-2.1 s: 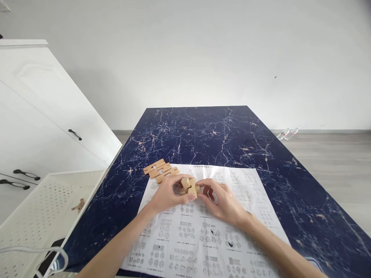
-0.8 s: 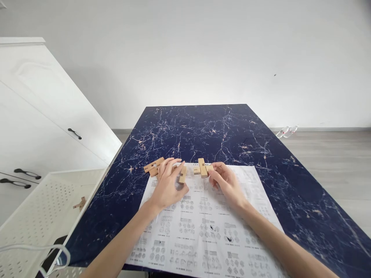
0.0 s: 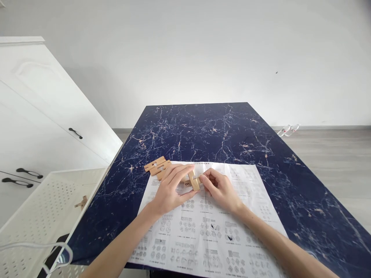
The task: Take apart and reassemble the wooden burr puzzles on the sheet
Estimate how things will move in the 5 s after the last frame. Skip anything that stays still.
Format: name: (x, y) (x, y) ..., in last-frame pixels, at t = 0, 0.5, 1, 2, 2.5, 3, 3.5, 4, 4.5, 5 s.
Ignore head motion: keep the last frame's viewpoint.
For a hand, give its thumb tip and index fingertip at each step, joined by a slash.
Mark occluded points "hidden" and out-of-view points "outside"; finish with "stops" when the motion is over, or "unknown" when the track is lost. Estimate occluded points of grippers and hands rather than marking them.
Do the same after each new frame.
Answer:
light notched wooden block: (194, 181) (195, 183) (186, 172) (184, 168) (181, 174) stops
light notched wooden block marked 3: (189, 182) (191, 181) (193, 179) (189, 170) (187, 174) stops
left hand: (197, 189)/(196, 168) (194, 189)/(201, 174) (191, 180)/(187, 160) (186, 181)/(192, 182) (187, 192)/(189, 200) (186, 191)/(189, 200) (187, 191)/(189, 200) (187, 191)/(189, 199) (186, 192)/(188, 200) (179, 185)/(183, 195)
right hand: (200, 175)/(204, 184) (199, 173)/(207, 185) (200, 172)/(205, 181) (201, 186)/(197, 189) (201, 189)/(196, 191) stops

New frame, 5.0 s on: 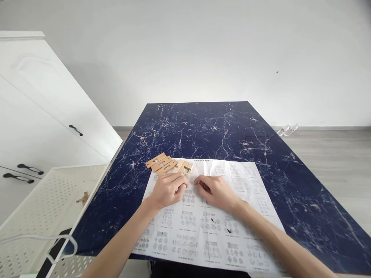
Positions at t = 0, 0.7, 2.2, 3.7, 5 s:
brown slotted wooden plank: (156, 160) (160, 157) (167, 192) (178, 207) (175, 212)
brown slotted wooden plank: (161, 164) (166, 161) (176, 200) (185, 220) (186, 224)
brown slotted wooden plank: (166, 168) (169, 166) (183, 206) (190, 229) (205, 209)
left hand: (181, 180)/(184, 190) (173, 162)/(167, 155) (181, 209)/(178, 186) (175, 215)/(174, 205) (170, 218)/(169, 210)
right hand: (200, 185)/(195, 187) (200, 185)/(195, 187) (205, 201)/(201, 203) (201, 230)/(197, 214) (212, 222)/(213, 223)

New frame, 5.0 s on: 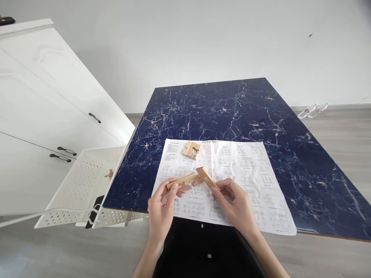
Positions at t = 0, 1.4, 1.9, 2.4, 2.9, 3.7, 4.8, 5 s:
brown slotted wooden plank: (182, 181) (188, 181) (188, 181) (189, 179) (191, 178) (191, 177) (187, 179) (187, 180)
brown slotted wooden plank: (189, 185) (194, 184) (193, 185) (195, 184) stops
brown slotted wooden plank: (207, 179) (208, 178) (206, 180) (207, 179) (211, 177) (208, 173) (200, 177) (200, 176)
left hand: (177, 184)/(177, 180) (186, 190)/(189, 184) (187, 189)/(190, 188) (188, 187)/(193, 190) (193, 185)/(196, 186) (194, 186)/(198, 189) (196, 188)/(198, 193) (196, 188)/(199, 192)
right hand: (213, 188)/(214, 190) (211, 188)/(211, 190) (212, 191)/(210, 192) (215, 190)/(212, 194) (218, 188)/(215, 191) (206, 185)/(208, 169) (207, 187)/(200, 172) (210, 187)/(202, 171)

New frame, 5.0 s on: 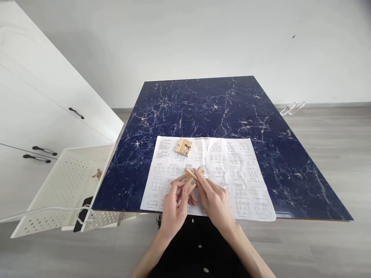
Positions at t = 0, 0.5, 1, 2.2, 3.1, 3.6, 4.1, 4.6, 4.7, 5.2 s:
brown slotted wooden plank: (180, 178) (179, 178) (180, 178) (188, 180) (188, 179) (191, 179) (194, 179) (180, 174) (176, 175) (178, 178)
brown slotted wooden plank: (190, 182) (190, 183) (172, 170) (177, 171) (177, 175) (178, 176) (180, 177) (177, 180) (175, 180) (177, 182)
brown slotted wooden plank: (192, 175) (193, 175) (176, 168) (180, 169) (180, 173) (179, 173) (183, 174) (191, 172) (189, 172) (191, 180)
left hand: (189, 186)/(192, 190) (189, 187)/(191, 190) (168, 177)/(172, 181) (172, 179)/(175, 181) (175, 186)/(176, 189) (176, 186)/(176, 188) (177, 188)/(178, 186) (182, 187)/(185, 184) (182, 187)/(187, 185) (185, 188)/(192, 195)
right hand: (202, 185)/(194, 169) (200, 185)/(196, 169) (192, 184)/(187, 175) (200, 179)/(194, 181) (199, 182)/(191, 169) (199, 181)/(191, 172) (197, 181)/(194, 172) (190, 187)/(189, 167) (192, 185)/(188, 167) (192, 193)/(190, 170)

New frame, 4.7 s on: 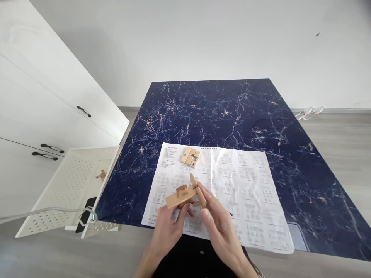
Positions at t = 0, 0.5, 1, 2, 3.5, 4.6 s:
brown slotted wooden plank: (183, 191) (186, 196) (201, 197) (197, 196) (262, 162) (262, 162)
brown slotted wooden plank: (181, 197) (185, 201) (201, 201) (197, 203) (264, 163) (264, 163)
brown slotted wooden plank: (198, 191) (201, 202) (203, 208) (204, 206) (261, 166) (261, 166)
left hand: (189, 204)/(194, 201) (193, 209)/(200, 216) (206, 215)/(210, 230) (191, 195)/(192, 209) (192, 196)/(194, 197) (197, 167)/(194, 146)
right hand: (201, 207)/(197, 184) (202, 219)/(199, 188) (201, 220)/(200, 189) (210, 208)/(204, 205) (256, 180)/(250, 183) (235, 184)/(233, 189)

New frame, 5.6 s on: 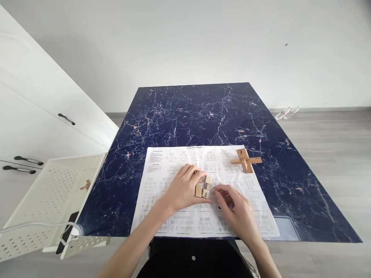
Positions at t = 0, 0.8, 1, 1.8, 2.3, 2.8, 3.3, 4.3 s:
light notched wooden block: hidden (185, 182) (183, 177) (184, 173) (184, 171) hidden hidden (179, 183)
light notched wooden block: (199, 188) (194, 185) (193, 185) (193, 185) (195, 182) (183, 184) (190, 194) (186, 190)
light notched wooden block marked 3: (207, 187) (205, 186) (206, 186) (207, 186) (207, 185) (200, 193) (183, 195) (180, 183)
left hand: (217, 202)/(208, 178) (197, 197)/(191, 172) (190, 185)/(189, 169) (183, 180)/(190, 165) (193, 188)/(192, 184) (179, 182)/(179, 192) (180, 182)/(181, 199) (182, 183)/(179, 196)
right hand: (217, 192)/(214, 192) (205, 198)/(208, 176) (206, 195)/(209, 177) (206, 194)/(211, 178) (206, 193)/(212, 177) (201, 203)/(207, 179) (185, 205)/(185, 184) (182, 200)/(177, 176)

